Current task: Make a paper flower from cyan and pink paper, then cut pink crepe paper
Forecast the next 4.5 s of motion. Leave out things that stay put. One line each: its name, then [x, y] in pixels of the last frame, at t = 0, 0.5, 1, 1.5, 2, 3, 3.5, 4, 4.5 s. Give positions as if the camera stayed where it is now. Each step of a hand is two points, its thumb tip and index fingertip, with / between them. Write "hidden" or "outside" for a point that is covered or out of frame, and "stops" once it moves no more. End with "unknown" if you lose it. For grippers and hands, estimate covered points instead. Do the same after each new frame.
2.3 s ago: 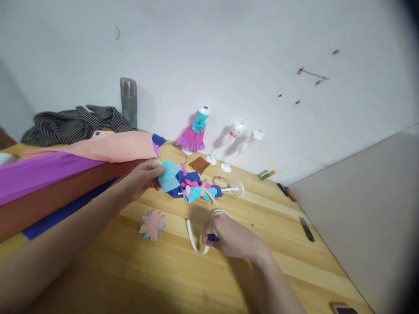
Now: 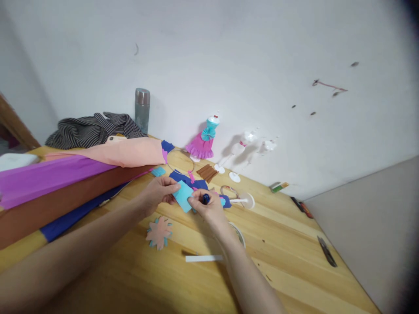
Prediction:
long cyan paper piece: [183, 196] [188, 196] [181, 191] [156, 191] stops
small folded cyan paper piece: [158, 172] [158, 172] [158, 172] [158, 172] [158, 171] [154, 168] [178, 191] [182, 196] [187, 204]
left hand: [185, 186]/[178, 191] [189, 203]/[190, 197] [181, 183]/[180, 190] [162, 187]/[153, 188] [152, 175]/[156, 178] [155, 162]/[155, 166] [186, 178]/[180, 187] [188, 182]/[184, 190] [187, 197]/[187, 186]
right hand: [188, 197]/[192, 202] [190, 194]/[194, 200] [190, 197]/[194, 202] [193, 198]/[193, 201] [193, 197]/[193, 201] [196, 195]/[197, 199] [188, 200]/[189, 189] [186, 198]/[191, 203] [192, 201]/[196, 201]

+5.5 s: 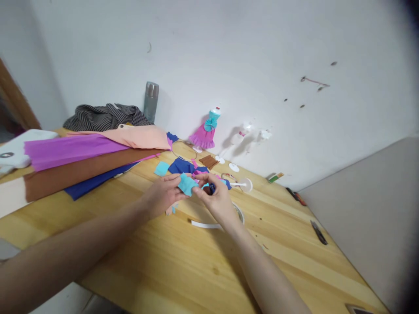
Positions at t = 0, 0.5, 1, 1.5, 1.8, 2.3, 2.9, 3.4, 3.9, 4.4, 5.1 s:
small folded cyan paper piece: [187, 184] [189, 187] [185, 188] [184, 190] [184, 190] [185, 194] [187, 186] [191, 184] [185, 187] [185, 191] [183, 191]
small blue-handled scissors: [210, 188] [210, 188] [209, 189] [203, 192] [206, 190] [201, 193] [211, 187] [215, 184] [209, 189] [206, 191] [205, 193]
left hand: [184, 177]/[190, 177] [189, 180]/[193, 178] [188, 180]/[183, 187] [189, 185]/[184, 188] [190, 186]/[185, 186] [190, 184]/[185, 185] [186, 181]/[180, 181] [189, 184]/[184, 181] [185, 188]/[179, 187] [188, 193]/[182, 190] [186, 192]/[182, 190]
right hand: [192, 187]/[193, 180] [193, 187]/[199, 191] [192, 189]/[194, 194] [187, 193]/[191, 197] [193, 187]/[195, 197] [186, 195]/[191, 199] [193, 186]/[197, 188] [197, 182]/[200, 183] [191, 187]/[194, 190] [188, 190]/[192, 193] [186, 190]/[189, 194]

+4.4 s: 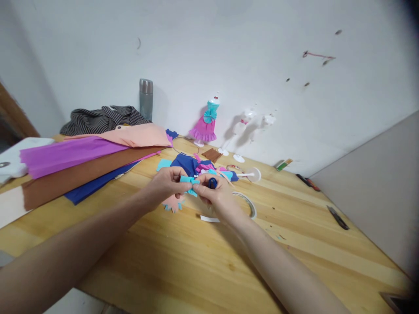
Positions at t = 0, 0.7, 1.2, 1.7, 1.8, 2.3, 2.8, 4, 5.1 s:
small blue-handled scissors: [212, 183] [211, 185] [215, 182] [212, 183] [212, 184] [212, 184] [214, 182] [209, 172] [216, 185]
left hand: [193, 186]/[187, 185] [191, 186]/[186, 184] [189, 180]/[194, 184] [194, 185]/[191, 183] [194, 186]/[191, 181] [195, 189]/[193, 181] [196, 189]/[186, 186] [188, 179]/[183, 182] [196, 186]/[193, 189]
right hand: [192, 184]/[197, 187] [190, 184]/[194, 188] [195, 181]/[197, 185] [192, 184]/[194, 186] [191, 184]/[193, 186] [192, 184]/[195, 185] [193, 182]/[196, 185] [210, 168]/[210, 172] [197, 182]/[195, 183]

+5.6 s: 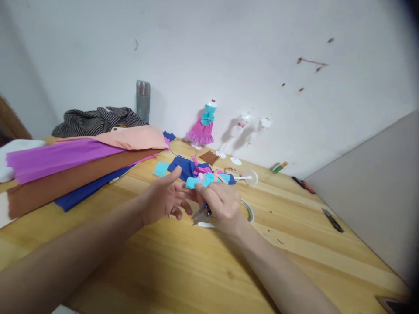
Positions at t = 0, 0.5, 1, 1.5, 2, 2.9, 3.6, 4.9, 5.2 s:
small folded cyan paper piece: [193, 183] [185, 187] [184, 185] [185, 183] [188, 186] [189, 190] stops
small blue-handled scissors: [203, 213] [192, 220] [193, 218] [203, 187] [205, 188] [202, 189] stops
left hand: [188, 171]/[195, 195] [193, 185]/[179, 195] [186, 187]/[184, 187] [195, 187]/[190, 186] [194, 189]/[192, 189] [194, 195]/[193, 194] [197, 195]/[193, 195] [196, 197]/[190, 196] [197, 195]/[189, 195]
right hand: [199, 192]/[194, 192] [191, 198]/[188, 199] [191, 197]/[195, 206] [201, 185]/[205, 193] [201, 188]/[210, 199] [197, 191]/[206, 202] stops

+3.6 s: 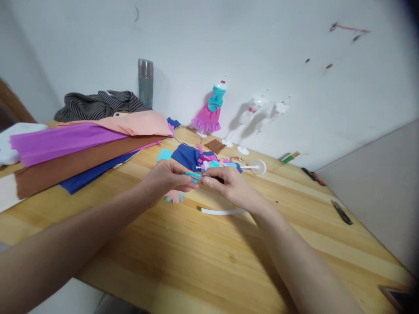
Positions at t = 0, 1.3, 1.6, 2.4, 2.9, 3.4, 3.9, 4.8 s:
right hand: [200, 177]/[208, 190] [198, 178]/[205, 191] [198, 178]/[207, 190] [198, 178]/[204, 190] [199, 179]/[203, 190] [200, 176]/[210, 188] [200, 177]/[207, 189] [207, 187]/[219, 196]

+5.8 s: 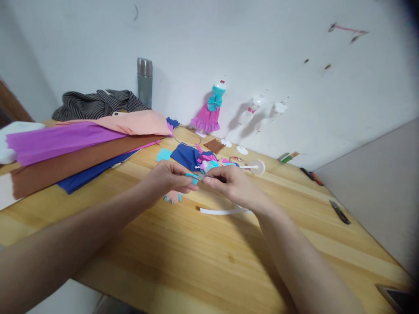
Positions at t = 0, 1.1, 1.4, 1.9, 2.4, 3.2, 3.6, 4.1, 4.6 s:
small folded cyan paper piece: [193, 178] [194, 180] [194, 180] [194, 180] [192, 180] [188, 171] [197, 189] [195, 183] [194, 181]
small blue-handled scissors: [206, 176] [204, 176] [203, 175] [204, 177] [208, 169] [217, 169] [236, 170] [224, 170] [213, 169]
left hand: [199, 182]/[197, 182] [197, 183]/[198, 185] [196, 183]/[197, 185] [196, 182]/[197, 184] [193, 180]/[193, 182] [192, 172]/[188, 179] [199, 189]/[196, 196] [198, 182]/[198, 186] [197, 179]/[195, 184]
right hand: [200, 179]/[210, 191] [199, 180]/[212, 193] [200, 180]/[213, 193] [202, 176]/[210, 189] [202, 171]/[207, 174] [211, 172]/[214, 170] [210, 176]/[206, 167] [211, 169]/[214, 179] [210, 172]/[211, 176]

